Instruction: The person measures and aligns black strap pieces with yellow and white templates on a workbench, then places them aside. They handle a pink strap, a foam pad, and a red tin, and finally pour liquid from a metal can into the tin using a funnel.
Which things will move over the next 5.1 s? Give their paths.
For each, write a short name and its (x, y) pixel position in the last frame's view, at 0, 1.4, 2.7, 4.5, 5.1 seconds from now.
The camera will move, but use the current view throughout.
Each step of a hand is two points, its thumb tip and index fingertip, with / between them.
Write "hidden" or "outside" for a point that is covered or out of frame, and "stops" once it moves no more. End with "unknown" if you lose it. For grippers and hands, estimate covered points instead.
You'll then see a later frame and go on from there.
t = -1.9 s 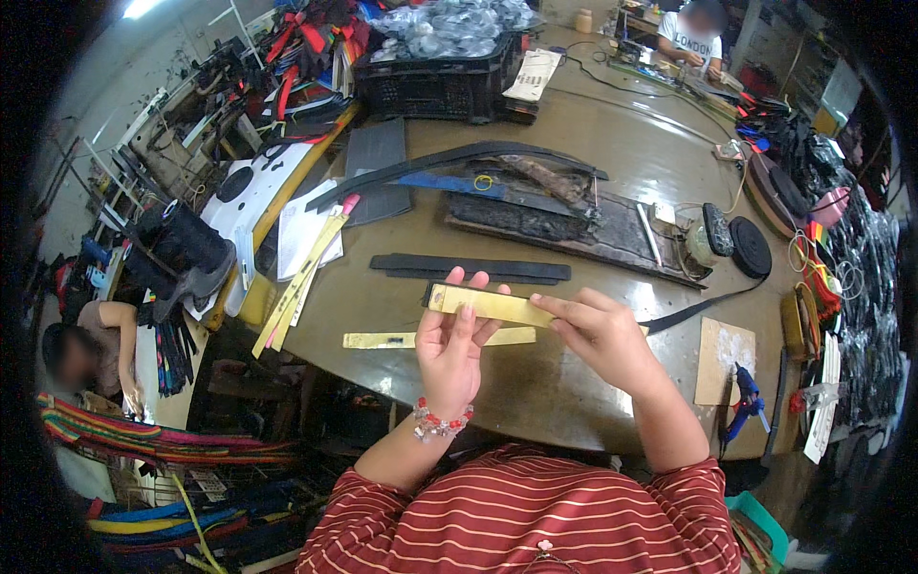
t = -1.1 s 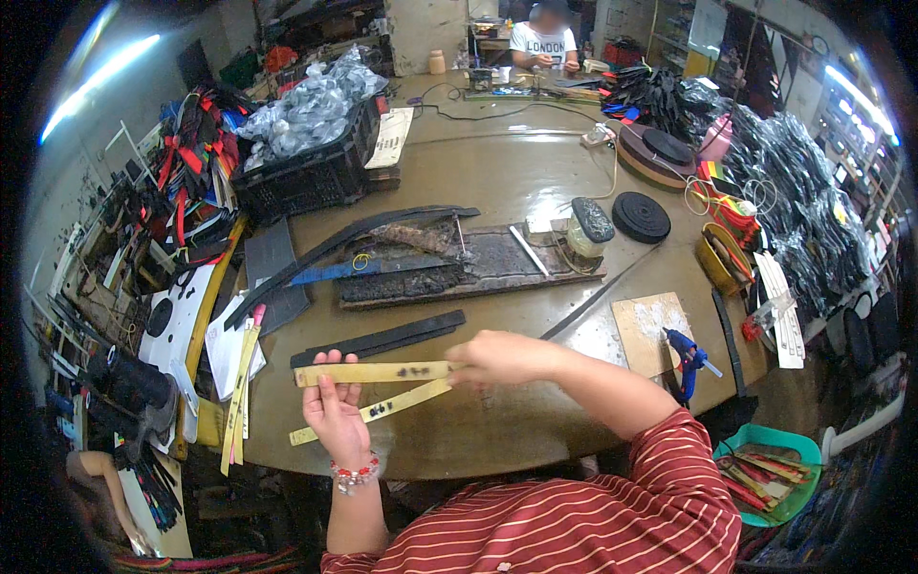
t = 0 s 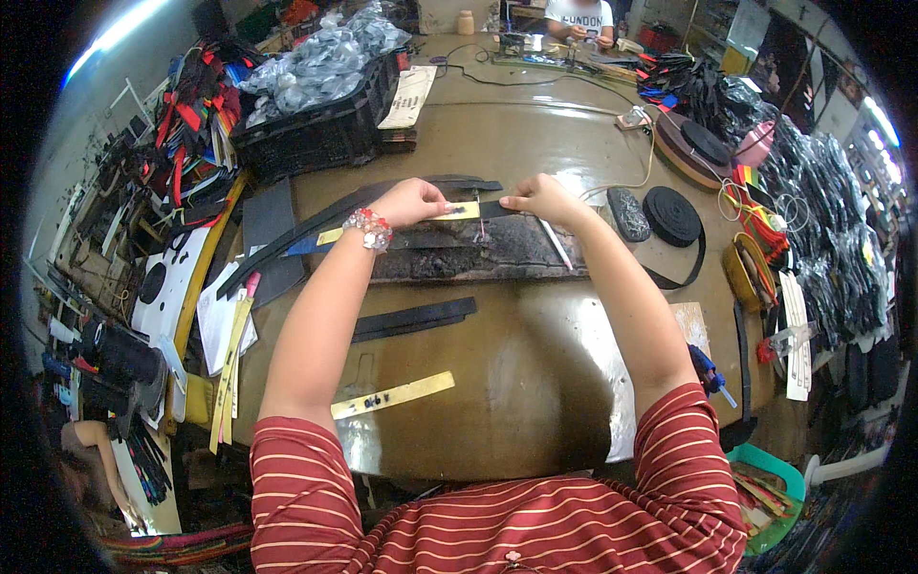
short yellow template strip: (438, 214) (465, 378) (383, 360) (406, 208) (596, 341)
short black strap pieces: hidden hidden (413, 404) (413, 404) (444, 396)
left hand: (449, 210)/(440, 214) (450, 362)/(436, 356) (289, 334)/(258, 325) (390, 202)/(394, 200) (446, 404)/(439, 396)
right hand: (499, 204)/(516, 209) (577, 328)/(581, 322) (457, 372)/(477, 376) (483, 266)/(499, 236) (592, 337)/(597, 321)

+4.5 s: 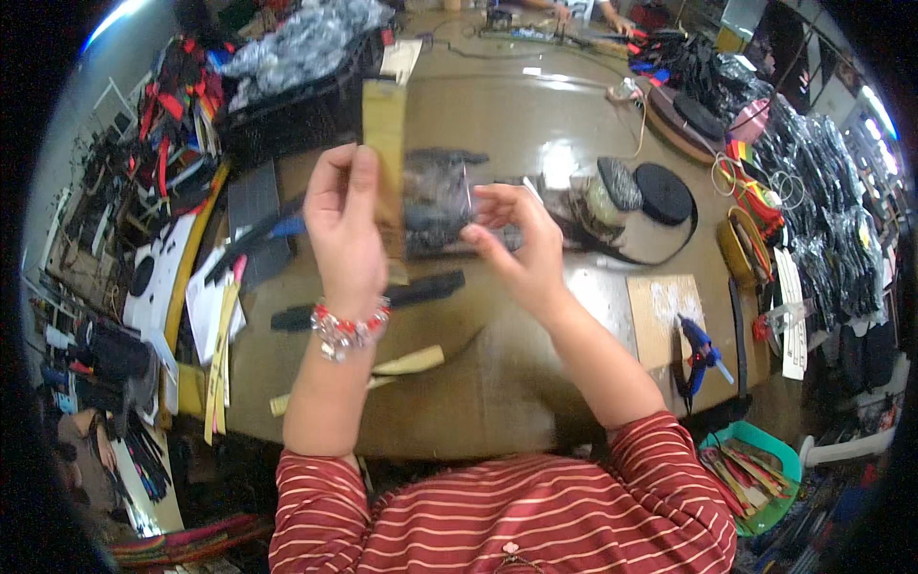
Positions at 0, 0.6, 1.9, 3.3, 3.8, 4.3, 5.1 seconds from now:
short yellow template strip: (384, 175) (589, 314) (597, 324) (181, 347) hidden hidden hidden
long yellow template strip: (376, 376) (376, 376) (376, 376) (376, 376) (376, 376) (376, 376) (346, 372)
short black strap pieces: (413, 372) (437, 379) (205, 317) hidden hidden hidden hidden
left hand: (371, 173)/(376, 171) (436, 381)/(428, 372) (203, 336)/(201, 324) (202, 378)/(191, 357) (344, 333)/(345, 318) (478, 391)/(484, 371) (340, 420)/(319, 388)
right hand: (470, 236)/(486, 205) (585, 309)/(590, 293) (521, 308)/(512, 288) (503, 349)/(503, 348) unknown

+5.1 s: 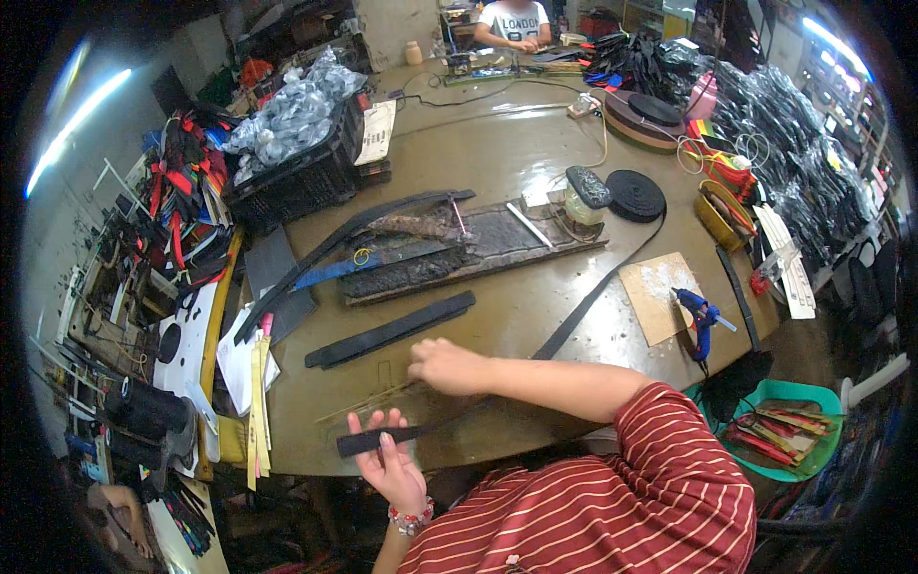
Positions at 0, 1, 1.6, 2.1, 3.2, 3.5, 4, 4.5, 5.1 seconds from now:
long yellow template strip: (380, 397) (499, 312) (466, 358) (412, 396) (432, 323) (410, 234) (364, 256) (356, 258) (510, 314)
left hand: (380, 438)/(357, 414) (453, 283)/(437, 233) (427, 351)/(414, 314) (323, 391)/(310, 378) (427, 311)/(421, 311) (429, 222)/(420, 228) (438, 224)/(429, 234) (379, 238)/(375, 242) (511, 312)/(505, 301)
right hand: (430, 379)/(422, 374) (574, 369)/(569, 334) (477, 384)/(484, 375) (490, 402)/(503, 401) (454, 320)/(466, 319) (467, 211)/(483, 207) (477, 219)/(493, 218) (546, 206)/(548, 207) (576, 294)/(575, 290)

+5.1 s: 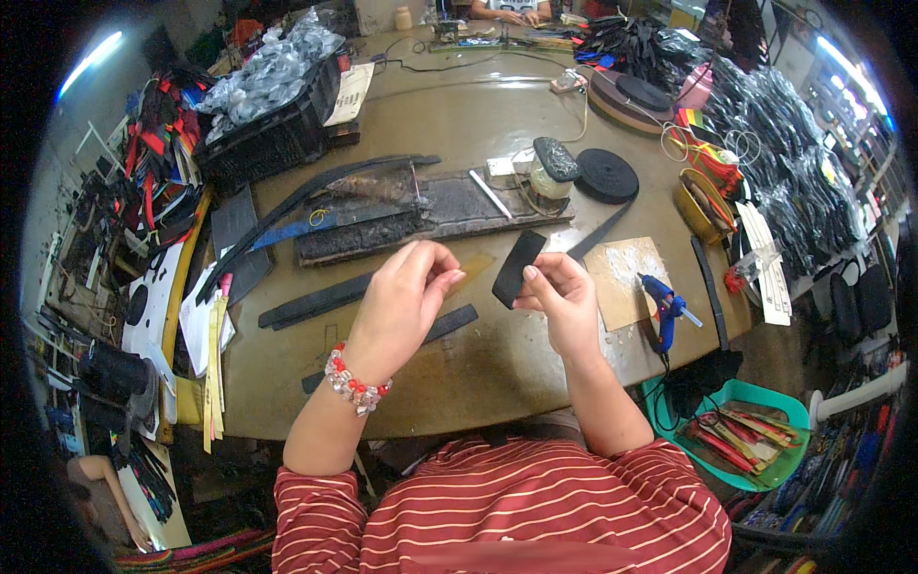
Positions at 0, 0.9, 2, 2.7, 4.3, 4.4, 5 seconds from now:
long yellow template strip: (448, 283) (487, 284) (364, 336) (338, 219) (561, 282) stops
long black strap piece: (427, 330) (427, 330) (427, 330) (427, 330) (427, 330) (347, 389) (336, 358)
left hand: (452, 281)/(446, 269) (460, 221)/(460, 212) (366, 325)/(361, 319) (383, 193)/(378, 203) (438, 341)/(433, 327) (443, 338)/(437, 325) (382, 384)/(374, 373)
right hand: (526, 268)/(526, 264) (458, 243)/(461, 244) (377, 335)/(403, 336) (445, 177)/(463, 177) (490, 306)/(478, 283) (468, 321)/(453, 298) (447, 351)/(444, 346)

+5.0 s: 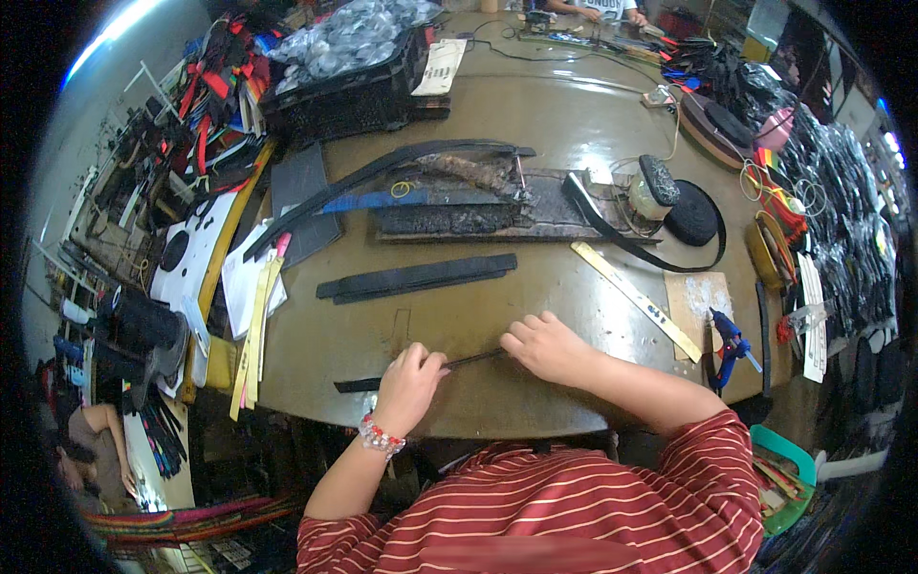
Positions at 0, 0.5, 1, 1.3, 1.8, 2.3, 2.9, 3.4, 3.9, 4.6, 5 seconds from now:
roll of black webbing: (691, 212) (691, 212) (691, 212) (691, 212) (691, 212) (691, 212) (691, 212) (691, 212) (691, 212) (675, 218) (690, 267)
stack of black strap pieces: (417, 277) (417, 277) (417, 277) (417, 277) (421, 278) (425, 293) (525, 321) (744, 306) (748, 309) stops
long black strap piece: (452, 364) (453, 334) (447, 340) (449, 349) hidden hidden hidden hidden hidden hidden hidden
long black strap piece: (452, 362) (453, 331) (448, 335) (449, 345) hidden hidden hidden hidden hidden hidden hidden
left hand: (446, 377)/(440, 365) (441, 347)/(438, 332) (446, 351)/(429, 348) (451, 361)/(433, 356) (381, 276)/(376, 269) (413, 306)/(410, 284) (430, 298)/(430, 280) (390, 276)/(396, 258) (616, 268)/(624, 251) (574, 309)/(568, 298) (526, 311)/(511, 310)
right hand: (522, 354)/(519, 348) (514, 330)/(510, 305) (487, 356)/(475, 332) (531, 284)/(551, 257) (440, 283)/(445, 274) (446, 301)/(448, 275) (563, 334)/(539, 307) (747, 333)/(750, 322) (706, 242)/(715, 237) (676, 224)/(695, 226) (706, 286)/(721, 272)

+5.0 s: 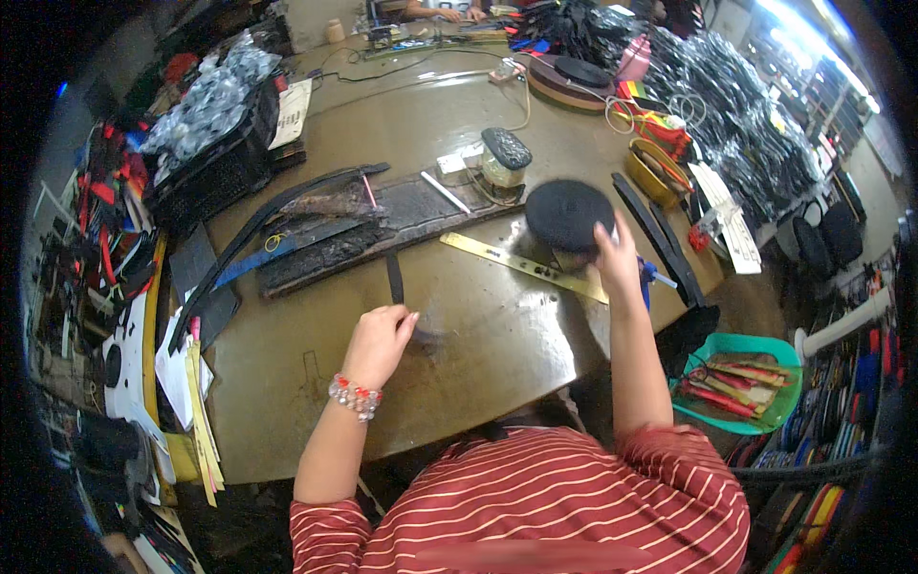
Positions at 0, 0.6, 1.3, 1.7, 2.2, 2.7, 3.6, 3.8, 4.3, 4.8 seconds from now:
long yellow template strip: (528, 267) (528, 267) (528, 267) (528, 267) (528, 267) (528, 267) (499, 304) (455, 346) (464, 353) (607, 209)
roll of black webbing: (569, 217) (495, 321) (482, 329) (427, 291) (430, 294) (428, 283) (425, 129) stops
bundle of yellow template strips: (201, 419) (201, 419) (201, 419) (201, 419) (201, 419) (201, 419) (201, 419) (199, 405) (248, 393) (399, 225)
pink strap: (195, 327) (195, 327) (195, 327) (195, 327) (195, 327) (195, 327) (195, 327) (195, 327) (231, 383) (401, 310)
left hand: (415, 316)/(403, 320) (430, 302)/(419, 307) (466, 283)/(459, 286) (419, 285)/(417, 272) (410, 298)/(391, 293) (374, 303)/(362, 292) (204, 380)/(191, 374) (208, 409)/(198, 406) (262, 408)/(251, 397) (393, 262)/(382, 240)
right hand: (594, 229)/(607, 210) (501, 342)/(485, 319) (469, 370)/(472, 343) (511, 154)/(509, 150) (457, 246)/(455, 241) (437, 262)/(438, 230) (537, 317)/(535, 305) (504, 346)/(502, 337) (511, 355)/(507, 343) (563, 261)/(552, 249)

